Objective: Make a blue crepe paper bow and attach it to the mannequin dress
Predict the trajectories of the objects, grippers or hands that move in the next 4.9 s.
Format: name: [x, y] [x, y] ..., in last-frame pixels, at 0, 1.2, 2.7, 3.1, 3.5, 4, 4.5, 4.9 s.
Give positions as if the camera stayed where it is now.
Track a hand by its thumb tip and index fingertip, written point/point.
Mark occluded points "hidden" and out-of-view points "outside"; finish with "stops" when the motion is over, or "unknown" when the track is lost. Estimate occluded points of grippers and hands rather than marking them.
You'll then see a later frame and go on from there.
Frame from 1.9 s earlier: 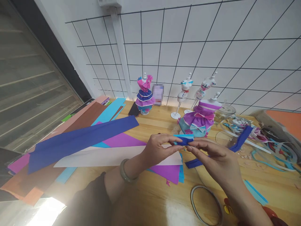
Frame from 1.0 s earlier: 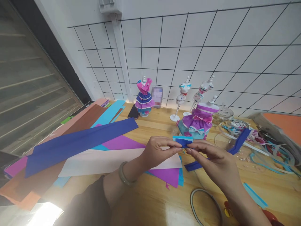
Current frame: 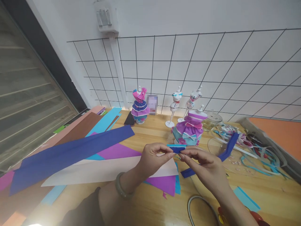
small folded dark blue and turquoise crepe paper piece: [177, 148] [177, 149] [177, 151] [178, 151] [177, 152] [177, 154] [177, 156] [175, 153]
right hand: [183, 155]/[181, 155] [186, 158]/[180, 154] [184, 157]/[181, 151] [186, 158]/[181, 151] [186, 158]/[181, 154] [185, 159]/[178, 155] [180, 160]/[175, 155] [182, 158]/[175, 154]

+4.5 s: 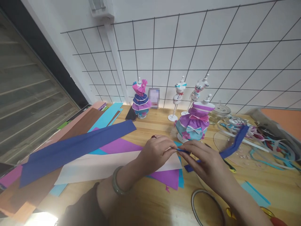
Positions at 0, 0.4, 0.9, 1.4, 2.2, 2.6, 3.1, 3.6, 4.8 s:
small folded dark blue and turquoise crepe paper piece: [180, 150] [178, 147] [176, 145] [175, 145] [173, 146] [171, 155] [173, 152] [177, 152] [182, 153]
left hand: [176, 150]/[178, 151] [174, 147]/[177, 148] [180, 153]/[183, 148] [177, 148]/[176, 150] [173, 144]/[176, 148] [171, 152]/[175, 156] [175, 150]/[178, 154] [176, 149]/[179, 150] [182, 154]/[184, 160]
right hand: [183, 154]/[178, 150] [185, 153]/[178, 148] [184, 154]/[180, 151] [180, 156]/[177, 153] [186, 155]/[181, 153] [213, 161]/[209, 166] [257, 186]/[253, 183] [190, 164]/[184, 158] [182, 161]/[178, 160]

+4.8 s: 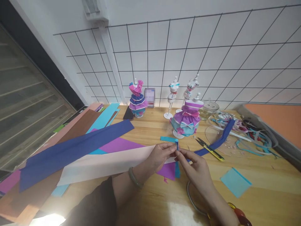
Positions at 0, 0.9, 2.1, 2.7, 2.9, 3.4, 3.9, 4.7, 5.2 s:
small folded dark blue and turquoise crepe paper piece: [177, 146] [175, 147] [175, 149] [172, 145] [173, 145] [181, 153] [185, 162] [179, 151] [181, 151]
thin roll of double-sided tape: [199, 197] [199, 197] [199, 197] [199, 197] [199, 197] [199, 197] [199, 197] [199, 199] [200, 206]
left hand: [177, 147]/[178, 152] [178, 152]/[178, 143] [175, 151]/[178, 152] [171, 145]/[172, 147] [173, 146]/[172, 150] [181, 156]/[179, 158] [185, 164]/[186, 163] [181, 152]/[178, 154] [182, 154]/[180, 155]
right hand: [177, 153]/[174, 153] [180, 153]/[177, 150] [178, 152]/[174, 152] [214, 149]/[208, 143] [215, 163]/[209, 161] [194, 169]/[194, 175] [191, 166]/[189, 168] [193, 170]/[188, 161] [191, 174]/[190, 178]

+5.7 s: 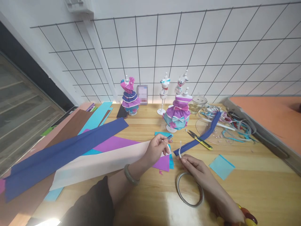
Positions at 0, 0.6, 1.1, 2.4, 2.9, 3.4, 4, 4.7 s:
small folded dark blue and turquoise crepe paper piece: [168, 138] [172, 143] [175, 149] [181, 154] [182, 154] [182, 155] [180, 152] [180, 153]
short white strip of tape: [169, 149] [172, 155] [182, 169] [187, 161] [183, 158] [180, 149] [174, 143] [175, 146]
left hand: [168, 139]/[167, 141] [173, 144]/[171, 147] [174, 150]/[174, 153] [178, 156]/[181, 158] [178, 157]/[181, 161] [180, 157]/[182, 160] [180, 149]/[177, 156] [180, 151]/[177, 158]
right hand: [182, 160]/[180, 166] [184, 162]/[178, 163] [183, 161]/[182, 167] [181, 159]/[181, 168] [182, 157]/[181, 167] [182, 158]/[182, 168] [180, 158]/[177, 158] [181, 160]/[176, 158]

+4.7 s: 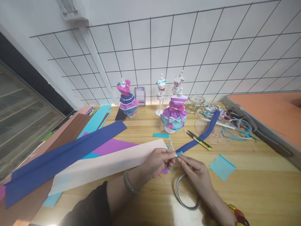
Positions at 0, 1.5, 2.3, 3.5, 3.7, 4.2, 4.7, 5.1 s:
small folded dark blue and turquoise crepe paper piece: [177, 154] [178, 161] [180, 158] [179, 156] stops
left hand: [176, 153]/[174, 160] [178, 159]/[178, 160] [178, 154]/[178, 156] [177, 157]/[179, 157] stops
right hand: [179, 161]/[174, 159] [182, 164]/[180, 160] [182, 159]/[182, 159] [180, 158]/[179, 156] [179, 159]/[179, 160] stops

